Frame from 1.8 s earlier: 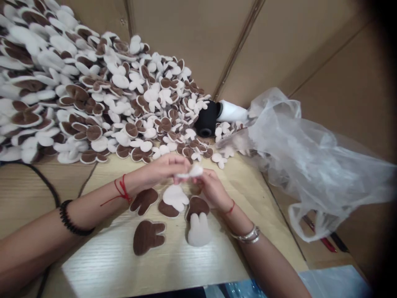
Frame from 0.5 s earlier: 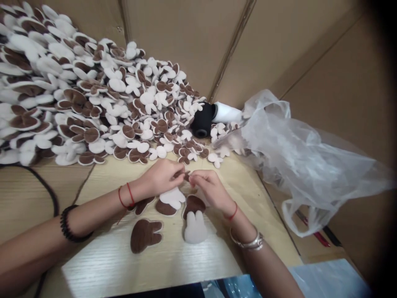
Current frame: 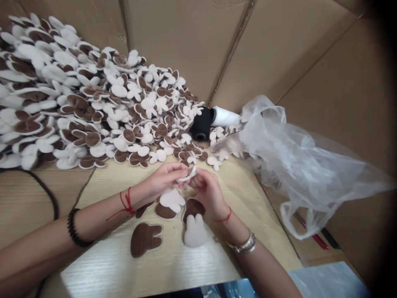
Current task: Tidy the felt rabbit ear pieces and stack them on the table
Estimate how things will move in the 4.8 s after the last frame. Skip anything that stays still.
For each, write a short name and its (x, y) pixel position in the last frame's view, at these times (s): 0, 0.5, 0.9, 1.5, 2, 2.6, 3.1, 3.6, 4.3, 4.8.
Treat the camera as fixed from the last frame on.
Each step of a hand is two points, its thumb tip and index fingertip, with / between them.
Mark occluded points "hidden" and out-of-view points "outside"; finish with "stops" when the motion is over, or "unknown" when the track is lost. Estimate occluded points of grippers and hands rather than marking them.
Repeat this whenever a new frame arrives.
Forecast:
brown and white felt rabbit piece: (189, 174) (191, 161) (191, 171) (190, 170) (187, 177) (188, 174) (189, 169) (205, 149) stops
brown and white felt rabbit piece: (172, 199) (172, 199) (172, 199) (172, 199) (172, 199) (172, 199) (172, 199) (172, 199) (183, 177) (183, 178)
left hand: (192, 173)/(189, 178) (191, 168)/(189, 167) (194, 175)/(192, 173) (190, 173)/(185, 169) (189, 170)/(182, 176) (189, 179)/(184, 181) (185, 169)/(182, 174) (179, 186)/(180, 180) (188, 187)/(187, 183) (182, 183)/(183, 184)
right hand: (196, 168)/(204, 185) (205, 163)/(215, 182) (194, 170)/(195, 178) (195, 169)/(195, 178) (187, 178)/(192, 184) (187, 177)/(190, 182) (194, 170)/(195, 178) (204, 154)/(202, 161) (187, 182)/(187, 181) (184, 185)/(183, 186)

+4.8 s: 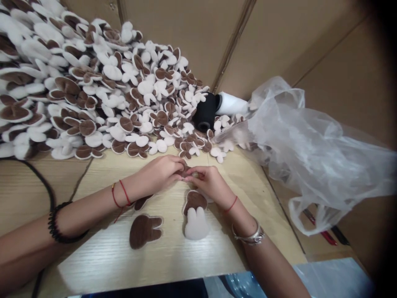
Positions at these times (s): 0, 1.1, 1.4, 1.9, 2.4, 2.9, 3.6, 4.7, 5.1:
brown and white felt rabbit piece: (184, 170) (183, 171) (180, 172) (184, 169) (188, 175) (184, 170) (184, 161) (187, 169) (188, 169)
left hand: (183, 175)/(184, 176) (183, 172)/(182, 172) (182, 176)/(182, 172) (181, 172)/(181, 172) (182, 173)/(184, 173) (185, 174)/(187, 168) (182, 164)/(181, 166) (185, 173)/(186, 173) (186, 173)/(186, 174)
right hand: (185, 178)/(184, 178) (184, 173)/(184, 173) (185, 173)/(183, 173) (187, 173)/(190, 163) (197, 161)/(197, 167) (188, 167)/(187, 173) (187, 169)/(186, 175) (190, 157)/(189, 165) (191, 155)/(191, 162)

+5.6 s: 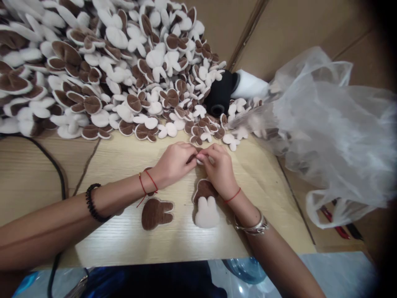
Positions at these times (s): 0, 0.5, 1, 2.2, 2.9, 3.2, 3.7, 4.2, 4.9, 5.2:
brown and white felt rabbit piece: (197, 156) (198, 155) (198, 152) (202, 177) (201, 153) (208, 170) (201, 164) (207, 160) (206, 147) (206, 152)
left hand: (196, 158)/(197, 158) (196, 159)/(201, 151) (195, 155)/(193, 157) (204, 166)/(204, 171) (202, 145)/(202, 145) (203, 162)/(204, 165) (203, 169)/(203, 169) (212, 159)/(210, 157) (215, 153)/(209, 138) (213, 147)/(208, 152)
right hand: (199, 153)/(197, 158) (202, 158)/(197, 160) (202, 156)/(201, 159) (208, 160)/(212, 172) (202, 167)/(212, 180) (214, 155)/(222, 167) (208, 166)/(220, 178) (214, 151)/(226, 165) (224, 145)/(211, 157) (217, 147)/(213, 159)

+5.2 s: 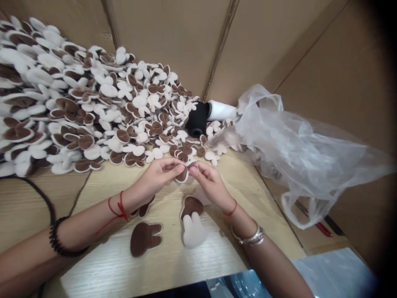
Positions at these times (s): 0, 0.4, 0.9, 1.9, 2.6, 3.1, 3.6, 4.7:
brown and white felt rabbit piece: (184, 171) (191, 166) (185, 177) (185, 178) (184, 179) (177, 140) hidden hidden
brown and white felt rabbit piece: (175, 170) (175, 170) (175, 170) (175, 170) (175, 170) (175, 170) (176, 180) (180, 179)
left hand: (189, 167)/(187, 171) (188, 168)/(187, 167) (187, 170)/(185, 173) (189, 167)/(185, 172) (187, 166)/(180, 175) (171, 148)/(170, 150) (172, 174)/(182, 174) (185, 172)/(181, 178)
right hand: (191, 167)/(192, 177) (192, 166)/(190, 171) (186, 176)/(185, 179) (187, 170)/(192, 181) (186, 177)/(190, 180) (195, 160)/(190, 171) (206, 149)/(198, 166) (185, 173)/(185, 176)

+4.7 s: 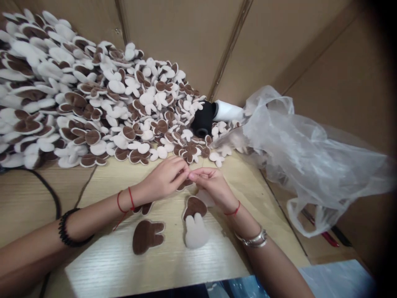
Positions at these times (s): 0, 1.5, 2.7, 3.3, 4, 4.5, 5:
brown and white felt rabbit piece: (185, 180) (186, 177) (187, 166) (185, 166) (185, 156) (181, 156) (186, 161)
left hand: (189, 172)/(185, 178) (184, 180)/(182, 181) (184, 172)/(181, 162) (184, 171)/(181, 162) (180, 162)/(176, 154) (180, 162)/(174, 154) (184, 169)/(179, 161)
right hand: (190, 173)/(190, 177) (184, 175)/(184, 178) (185, 174)/(184, 177) (185, 171)/(183, 178) (197, 164)/(193, 158) (193, 179)/(192, 183) (185, 169)/(186, 176)

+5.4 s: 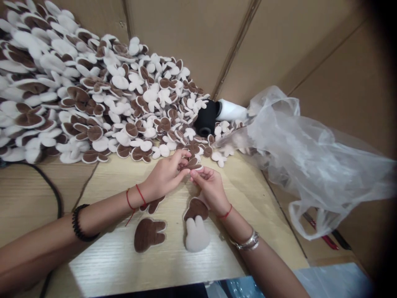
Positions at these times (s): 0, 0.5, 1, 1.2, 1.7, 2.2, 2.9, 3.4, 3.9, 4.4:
brown and white felt rabbit piece: (192, 164) (196, 165) (191, 168) (190, 167) (191, 172) (190, 181) (189, 180) (188, 178) (187, 179) (187, 175)
left hand: (188, 170)/(190, 157) (192, 171)/(185, 155) (187, 166)/(179, 152) (187, 166)/(180, 152) (185, 173)/(189, 165) (192, 186)/(186, 181) (188, 182)/(185, 185) (184, 181)/(187, 178) (184, 179)/(185, 179) (183, 176)/(181, 176)
right hand: (189, 171)/(191, 174) (192, 171)/(193, 176) (192, 173)/(194, 177) (192, 176)/(191, 178) (199, 172)/(199, 179) (197, 172)/(197, 175) (193, 183)/(192, 187) (197, 184)/(201, 172) (196, 176)/(193, 177) (196, 173)/(196, 177)

